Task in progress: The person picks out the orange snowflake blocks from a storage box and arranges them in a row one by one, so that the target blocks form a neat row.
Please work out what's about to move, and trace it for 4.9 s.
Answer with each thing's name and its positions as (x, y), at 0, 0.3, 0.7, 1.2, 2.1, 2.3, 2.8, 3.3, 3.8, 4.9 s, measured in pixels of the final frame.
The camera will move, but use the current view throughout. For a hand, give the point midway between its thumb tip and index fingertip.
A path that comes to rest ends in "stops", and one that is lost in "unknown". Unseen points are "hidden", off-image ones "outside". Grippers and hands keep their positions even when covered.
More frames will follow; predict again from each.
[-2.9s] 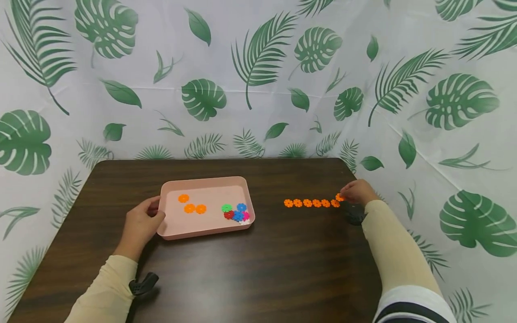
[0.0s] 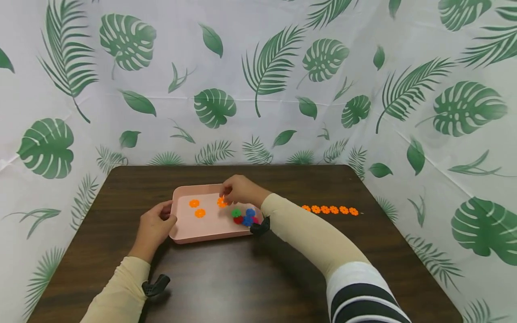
orange snowflake block: (222, 203) (269, 191) (303, 215) (301, 217) stops
orange snowflake block: (200, 213) (200, 213) (200, 213) (200, 213) (200, 213) (200, 213) (198, 212) (207, 208) (269, 192) (314, 217)
right hand: (226, 200) (273, 190) (308, 212) (305, 215) (228, 197) (207, 206) (200, 213) (208, 204) (270, 192) (313, 214)

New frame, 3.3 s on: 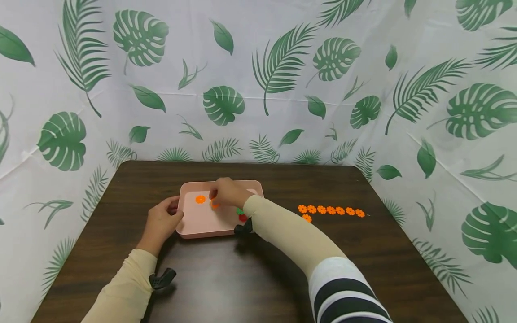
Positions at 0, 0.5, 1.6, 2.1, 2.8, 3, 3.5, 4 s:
orange snowflake block: (214, 205) (276, 191) (321, 217) stops
orange snowflake block: (200, 199) (200, 199) (200, 199) (200, 199) (197, 199) (197, 199) (204, 202) (279, 191)
right hand: (215, 201) (277, 191) (319, 214) (260, 191) (198, 198) (199, 199) (209, 197) (283, 190)

